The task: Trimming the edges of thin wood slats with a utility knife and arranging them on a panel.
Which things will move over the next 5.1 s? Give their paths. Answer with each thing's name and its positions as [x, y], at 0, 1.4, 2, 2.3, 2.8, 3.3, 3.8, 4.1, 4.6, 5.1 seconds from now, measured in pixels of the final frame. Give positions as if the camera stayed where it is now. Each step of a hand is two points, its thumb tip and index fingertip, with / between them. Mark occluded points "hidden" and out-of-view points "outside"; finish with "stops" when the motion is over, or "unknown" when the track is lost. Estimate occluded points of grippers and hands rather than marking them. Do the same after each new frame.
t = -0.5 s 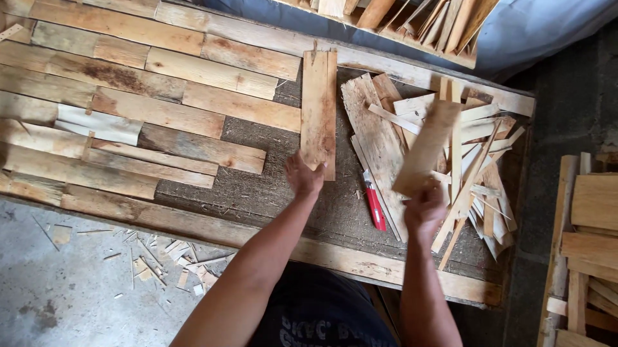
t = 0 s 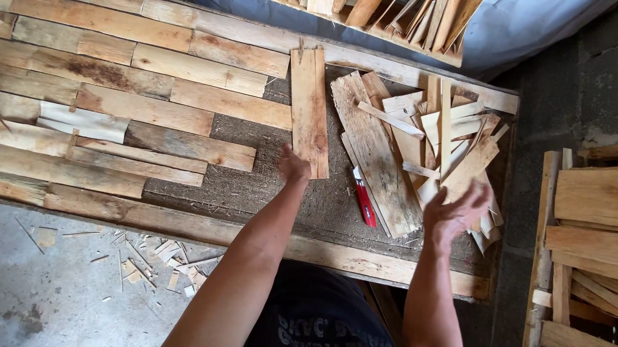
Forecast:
long pale wood slat with a ragged end: [313, 114] [325, 143] [324, 144] [320, 136] [303, 132] [253, 191] [246, 189] stops
red utility knife: [364, 200] [364, 200] [364, 200] [364, 200] [364, 200] [361, 188] [345, 185] [313, 181] stops
narrow reddish wood strip: hidden hidden hidden [340, 134] [462, 138] [445, 168] stops
medium tan wood slat with brown stains: [304, 104] [225, 77] stops
left hand: [302, 158]/[289, 149] [321, 156]/[313, 151] [318, 161]/[317, 157] [317, 159]/[319, 166] [298, 155]/[295, 158] [253, 188]/[240, 188] [276, 187]/[279, 181] [300, 196]/[308, 176] stops
right hand: [454, 184]/[476, 182] [339, 178]/[335, 175] [333, 168]/[330, 164] [339, 166]/[335, 164] [442, 172]/[450, 171] [352, 200]/[369, 182] [344, 194]/[350, 185] [322, 190]/[317, 171] [326, 194]/[317, 172] [326, 195]/[319, 174]

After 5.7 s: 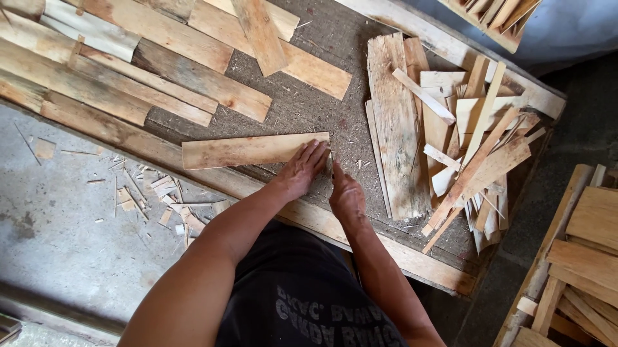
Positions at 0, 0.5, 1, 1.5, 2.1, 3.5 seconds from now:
long pale wood slat with a ragged end: [255, 150] [258, 150] [270, 146] [241, 115] [220, 150] [215, 145]
red utility knife: [332, 169] [381, 173] [368, 187] stops
left hand: [305, 172]/[328, 152] [293, 152]/[298, 135] [297, 141]/[310, 137] [236, 115]/[233, 126] [142, 137]/[140, 127] [144, 125]/[140, 116]
right hand: [342, 181]/[337, 162] [378, 194]/[381, 159] [366, 184]/[396, 164] [279, 174]/[296, 134] [243, 177]/[245, 145] [239, 170]/[243, 138]

